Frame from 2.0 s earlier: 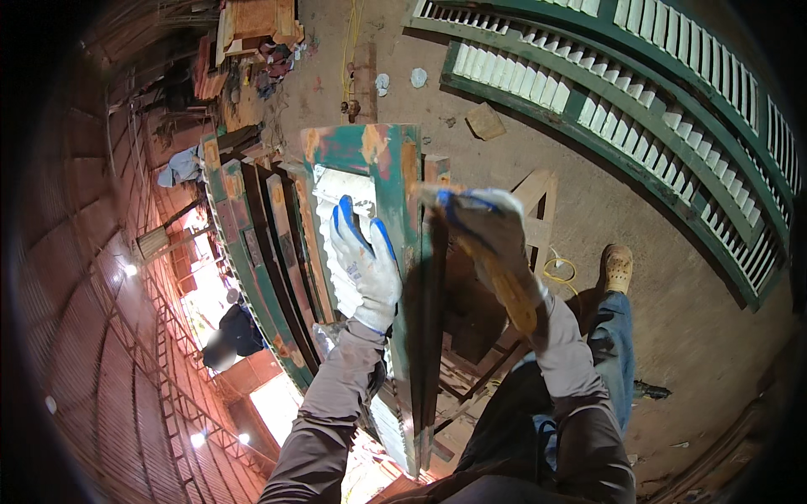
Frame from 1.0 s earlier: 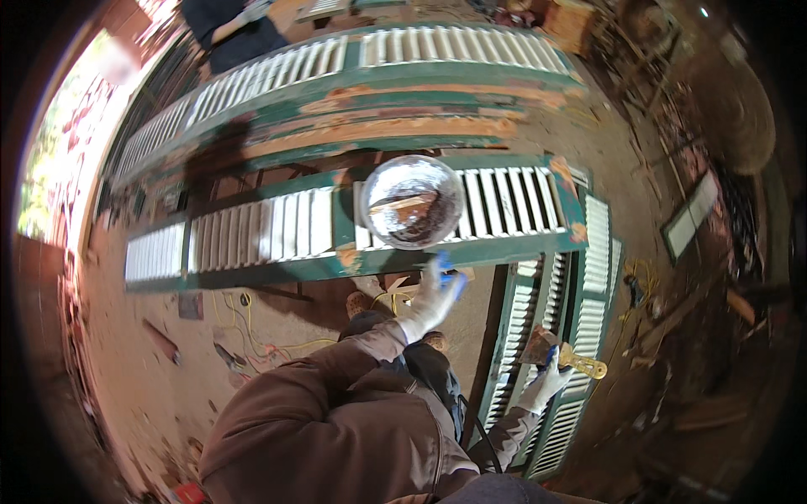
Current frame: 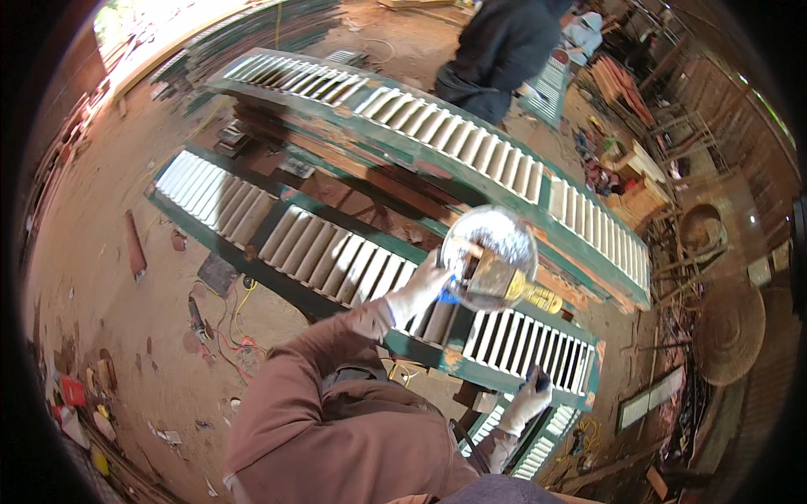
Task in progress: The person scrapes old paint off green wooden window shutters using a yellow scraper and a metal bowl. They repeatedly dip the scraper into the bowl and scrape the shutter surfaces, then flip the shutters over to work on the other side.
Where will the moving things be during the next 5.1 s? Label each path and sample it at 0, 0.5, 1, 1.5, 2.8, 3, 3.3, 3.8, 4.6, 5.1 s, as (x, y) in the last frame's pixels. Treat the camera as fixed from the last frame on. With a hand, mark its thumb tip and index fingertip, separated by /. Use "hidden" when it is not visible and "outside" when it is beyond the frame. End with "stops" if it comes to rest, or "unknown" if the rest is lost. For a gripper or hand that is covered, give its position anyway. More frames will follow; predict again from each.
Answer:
yellow-handled scraper: (514, 287) (492, 122) (478, 110) (478, 110) (478, 110) (478, 110) hidden hidden hidden hidden
metal bowl: (489, 257) (462, 119) (467, 126) stops
left hand: (457, 265)/(463, 255) (463, 133)/(456, 138) (301, 389)/(302, 389) (300, 474)/(307, 469) (128, 317)/(130, 317) (133, 314)/(134, 317) (114, 274)/(114, 278) (150, 160)/(149, 163) (223, 114)/(221, 117) (247, 95)/(246, 98)
right hand: (538, 370)/(538, 368) (521, 376)/(524, 385) (494, 338)/(498, 343) (336, 287)/(345, 281) (208, 193)/(213, 187) (188, 182)/(195, 170) (190, 191)/(197, 176) (183, 206)/(192, 188) (189, 193)/(199, 189) (281, 107)/(287, 113)

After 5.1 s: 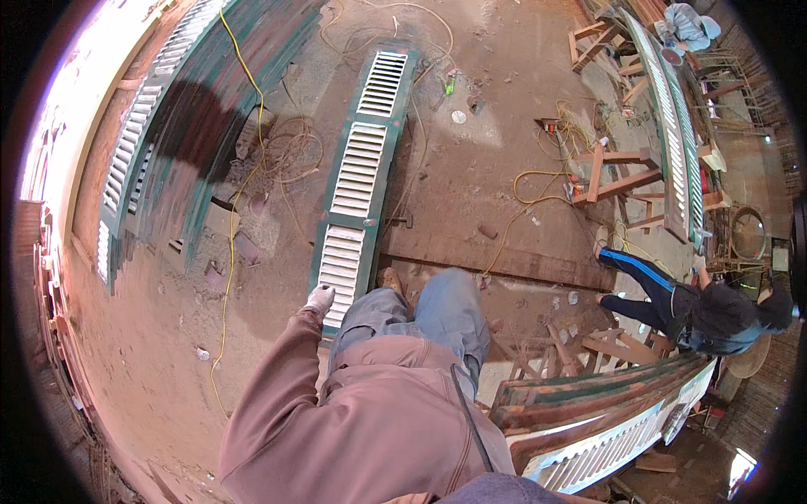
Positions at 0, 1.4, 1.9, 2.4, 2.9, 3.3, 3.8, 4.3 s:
green louvered shutter: (359, 173) (359, 173) (359, 173) (359, 173) (359, 173) (359, 173) (368, 189) (366, 185)
green-handled corded tool: (449, 84) (449, 84) (424, 114) (411, 203) (346, 234) (403, 95) (403, 109) (397, 123)
left hand: (334, 287)/(336, 292) (501, 116)/(490, 116) (456, 126)/(446, 138) (415, 224)/(420, 221) (409, 307)/(410, 299) (399, 229)/(400, 233) (373, 220)/(379, 215) (371, 220)/(380, 248)
right hand: (502, 384)/(506, 378) (449, 115)/(445, 113) (441, 125)/(437, 124) (439, 196)/(416, 198) (365, 229)/(365, 222) (409, 97)/(418, 92) (417, 107)/(422, 102) (410, 126)/(408, 120)

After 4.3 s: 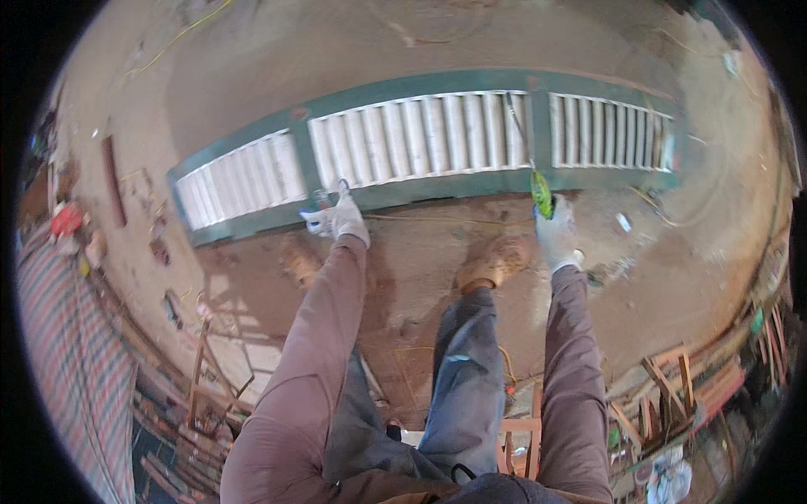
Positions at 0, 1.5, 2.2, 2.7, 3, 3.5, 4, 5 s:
green louvered shutter: (410, 140) (415, 159) (411, 143) (406, 140) (421, 131) (411, 119) (416, 123) (395, 136)
green-handled corded tool: (541, 193) (487, 256) (702, 154) (569, 265) (663, 234) (503, 231) (234, 314) (156, 342)
left hand: (342, 183)/(305, 220) (287, 243)/(312, 238) (280, 222)/(305, 227) (275, 211)/(294, 211) (265, 188)/(281, 189) (258, 168)/(274, 161) (254, 176)/(258, 211) (251, 190)/(256, 225)
right hand: (542, 208)/(553, 201) (473, 268)/(496, 247) (705, 135)/(698, 167) (589, 270)/(560, 291) (679, 237)/(648, 240) (489, 250)/(491, 257) (273, 303)/(291, 288) (190, 344)/(213, 311)

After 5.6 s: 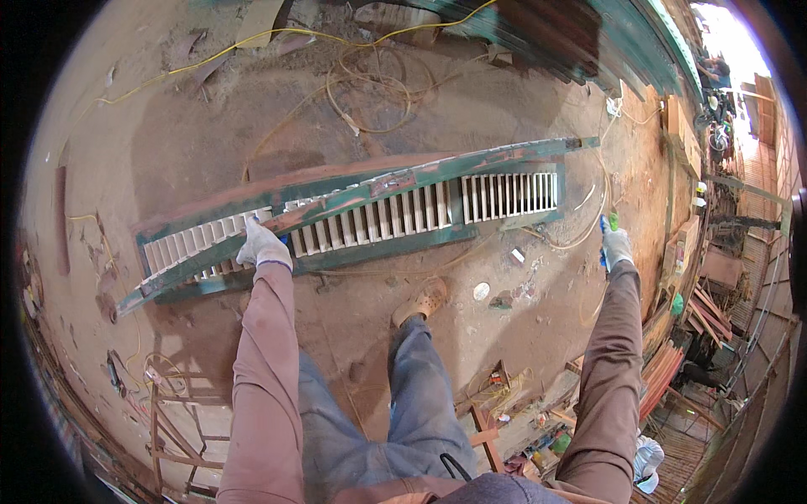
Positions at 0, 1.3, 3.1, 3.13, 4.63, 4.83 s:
green louvered shutter: (378, 186) (365, 223) (279, 233) (283, 232) hidden hidden
left hand: (256, 212)/(251, 246) (284, 279)/(286, 275) (250, 246)/(231, 246) (241, 242)/(220, 243) unknown
right hand: (597, 224)/(602, 244) (426, 188)/(431, 183) unknown

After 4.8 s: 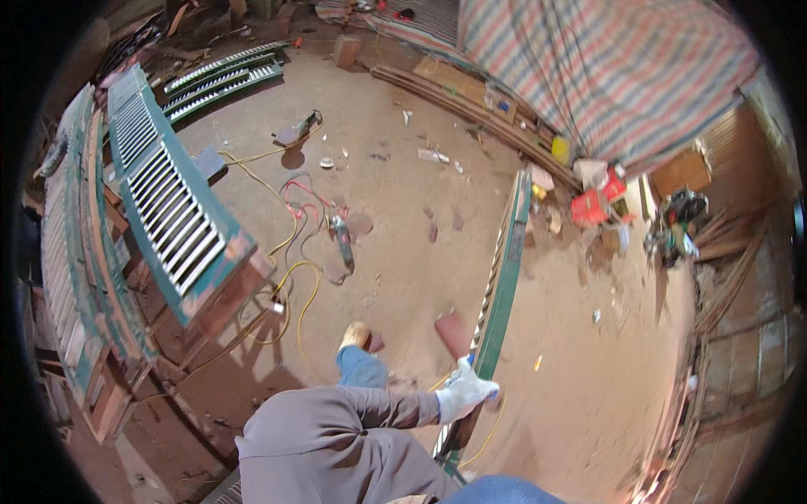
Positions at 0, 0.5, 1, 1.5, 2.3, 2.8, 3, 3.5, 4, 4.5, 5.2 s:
green louvered shutter: (456, 428) (480, 282) (493, 193) (436, 120) (336, 76) (243, 78) (212, 92) (183, 96) (179, 96) (180, 104) (180, 89)
left hand: (493, 383)/(471, 360) (491, 227)/(465, 223) (472, 156)/(464, 154) (402, 99)/(395, 104) (327, 96)/(324, 94) (264, 111)/(251, 114) (256, 108)/(245, 124) (244, 97)/(239, 115) (236, 94)/(228, 98) (237, 101)/(228, 110) (241, 105)/(232, 119)

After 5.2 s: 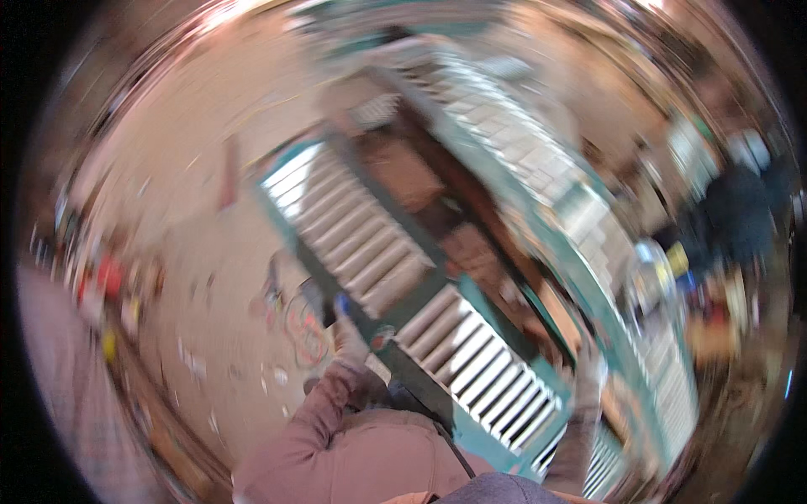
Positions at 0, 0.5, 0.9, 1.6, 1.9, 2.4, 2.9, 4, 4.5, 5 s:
yellow-handled scraper: (668, 265) (654, 268) (658, 285) (358, 319) (379, 333) (459, 390) (342, 319) (324, 269) (261, 243) (245, 219)
metal bowl: (649, 282) (641, 289) (637, 318) (362, 345) (381, 341) (373, 347) (304, 242) (286, 227) (274, 124) (289, 98)
left hand: (335, 296)/(354, 296) (329, 308)/(346, 287) (380, 385)/(385, 370) (320, 324)/(343, 313) (343, 356)/(355, 315) (328, 350)/(345, 307) (256, 254)/(273, 200) (241, 246)/(253, 191) (228, 128)/(242, 130) (253, 95)/(261, 96)
right hand: (577, 345)/(578, 342) (658, 327)/(657, 325) (630, 358)/(627, 352) (366, 350)/(402, 326) (345, 365)/(370, 324) (403, 366)/(424, 357) (288, 264)/(302, 264) (282, 257)/(280, 238) (252, 211)/(261, 207) (246, 209)/(258, 202)

